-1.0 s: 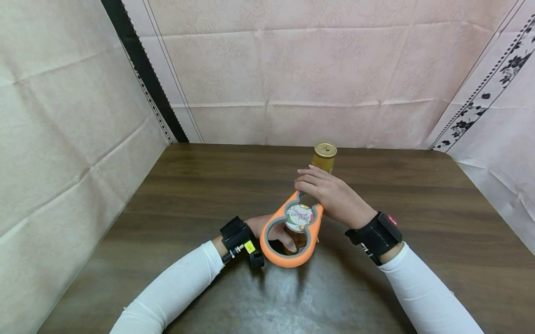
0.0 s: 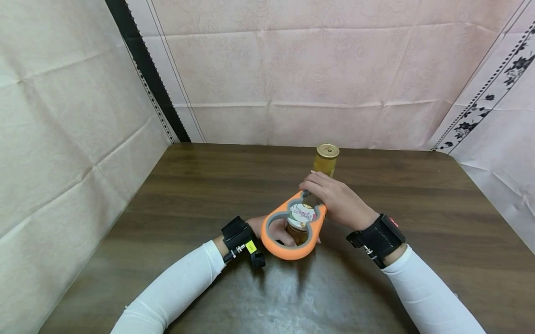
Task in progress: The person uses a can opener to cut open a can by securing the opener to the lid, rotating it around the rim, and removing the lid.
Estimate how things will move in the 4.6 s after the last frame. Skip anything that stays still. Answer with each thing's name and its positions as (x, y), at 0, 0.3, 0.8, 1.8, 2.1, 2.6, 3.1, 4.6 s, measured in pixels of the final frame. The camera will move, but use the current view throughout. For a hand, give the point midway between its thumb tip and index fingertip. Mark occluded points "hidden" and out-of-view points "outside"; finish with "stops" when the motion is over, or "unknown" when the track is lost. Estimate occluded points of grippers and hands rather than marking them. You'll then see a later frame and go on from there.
orange and gray jar opener: (302, 215) (300, 215) (304, 215) (314, 205) (316, 199) (318, 193) (320, 195) (330, 204)
white printed jar lid: (303, 213) (301, 214) (305, 211) (311, 206) (312, 204) (318, 201) (319, 198) (331, 200)
right hand: (302, 197) (302, 199) (302, 206) (320, 207) (323, 206) (327, 213) (326, 217) (339, 215)

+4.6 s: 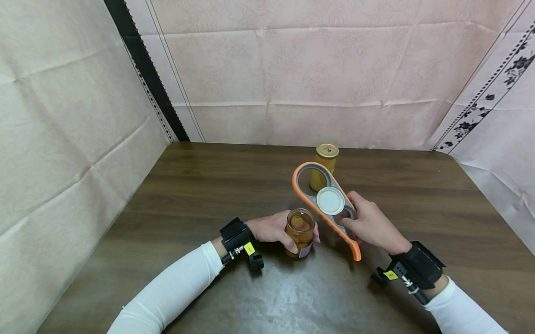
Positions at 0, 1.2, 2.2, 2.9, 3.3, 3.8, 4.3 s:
orange and gray jar opener: (329, 204) (333, 199) (344, 209) (338, 217) (331, 224) (321, 229) (316, 230)
glass jar of brown fruit: (299, 234) (286, 221) (282, 200) (280, 191) (280, 188) (280, 184) (281, 182)
white printed jar lid: (330, 200) (334, 197) (344, 207) (337, 214) (331, 222) (320, 227) (314, 229)
left hand: (305, 243) (294, 229) (290, 196) (284, 183) (282, 181) stops
right hand: (339, 216) (343, 209) (354, 215) (349, 222) (337, 225) (330, 228) (334, 231)

